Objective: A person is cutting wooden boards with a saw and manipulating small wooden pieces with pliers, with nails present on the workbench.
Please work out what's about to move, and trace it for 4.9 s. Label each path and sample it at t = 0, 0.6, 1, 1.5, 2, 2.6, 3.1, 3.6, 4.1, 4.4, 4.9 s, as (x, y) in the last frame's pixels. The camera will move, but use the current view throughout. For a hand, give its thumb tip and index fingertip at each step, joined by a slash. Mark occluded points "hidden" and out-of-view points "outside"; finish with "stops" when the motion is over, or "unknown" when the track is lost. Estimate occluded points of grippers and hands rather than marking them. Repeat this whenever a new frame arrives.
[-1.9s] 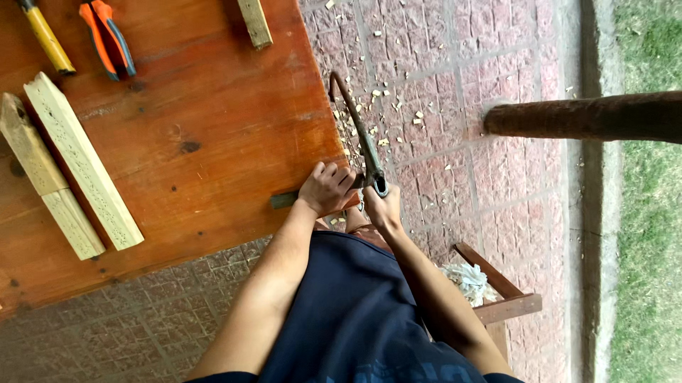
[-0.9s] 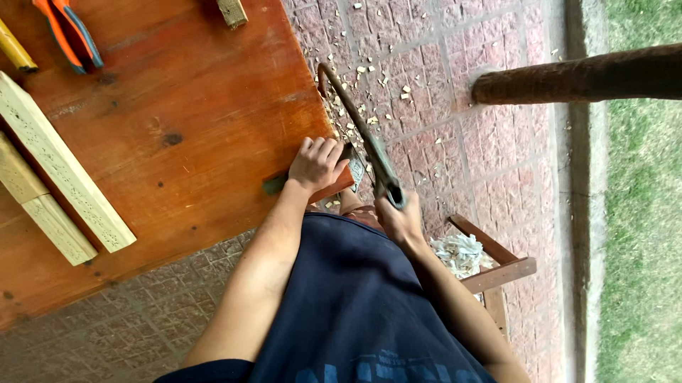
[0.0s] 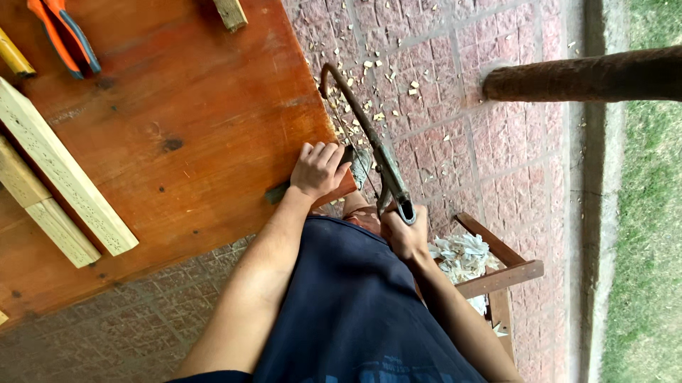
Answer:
metal hacksaw: (373, 138) (370, 135) (372, 137) (369, 137) (357, 111) (363, 123) (357, 125) (347, 103) (371, 137) (349, 105) (364, 129)
right hand: (383, 215)/(385, 227) (382, 208)/(385, 222) (388, 210)/(392, 224) (381, 206)/(388, 222) (368, 179)/(373, 195) (374, 192)/(379, 206) (372, 200)/(378, 213) (356, 163)/(360, 178) (383, 209)/(386, 228) (358, 170)/(360, 181) (373, 192)/(374, 213)

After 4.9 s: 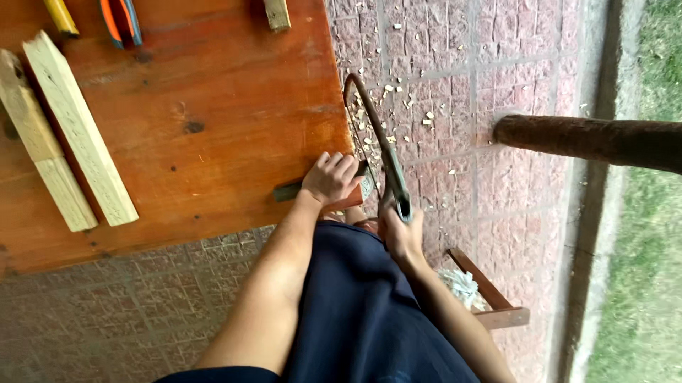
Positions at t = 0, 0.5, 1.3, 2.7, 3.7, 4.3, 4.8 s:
metal hacksaw: (385, 145) (383, 151) (375, 129) (376, 136) (418, 159) (428, 180) (415, 183)
dark flat wooden strip: (321, 181) (320, 180) (321, 181) (322, 181) (322, 179) (320, 164) (321, 169)
left hand: (364, 179)/(358, 161) (363, 176)/(357, 158) (363, 176)/(357, 158) (365, 175)/(359, 159) (365, 178)/(358, 158) (360, 165)/(363, 144) (350, 168)/(360, 156)
right hand: (381, 207)/(380, 228) (380, 219)/(379, 235) (373, 188)/(373, 198) (376, 195)/(379, 209) (409, 236)/(411, 245) (412, 237)/(413, 248) (402, 243)/(404, 257)

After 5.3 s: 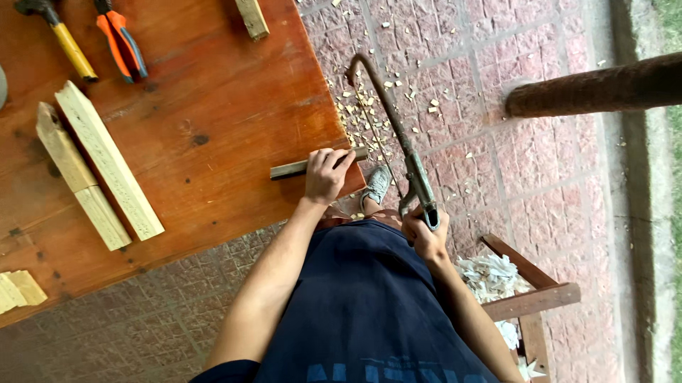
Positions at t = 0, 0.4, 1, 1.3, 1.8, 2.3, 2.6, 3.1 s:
metal hacksaw: (404, 141) (388, 137) (379, 137) (378, 136) (377, 131) (372, 126) (374, 128) (373, 133)
right hand: (406, 218)/(411, 226) (396, 217)/(400, 224) (389, 216)/(392, 224) (387, 216)/(389, 224) (382, 205)/(383, 213) (380, 198)/(381, 204) (383, 202)/(384, 207) (382, 205)/(384, 215)

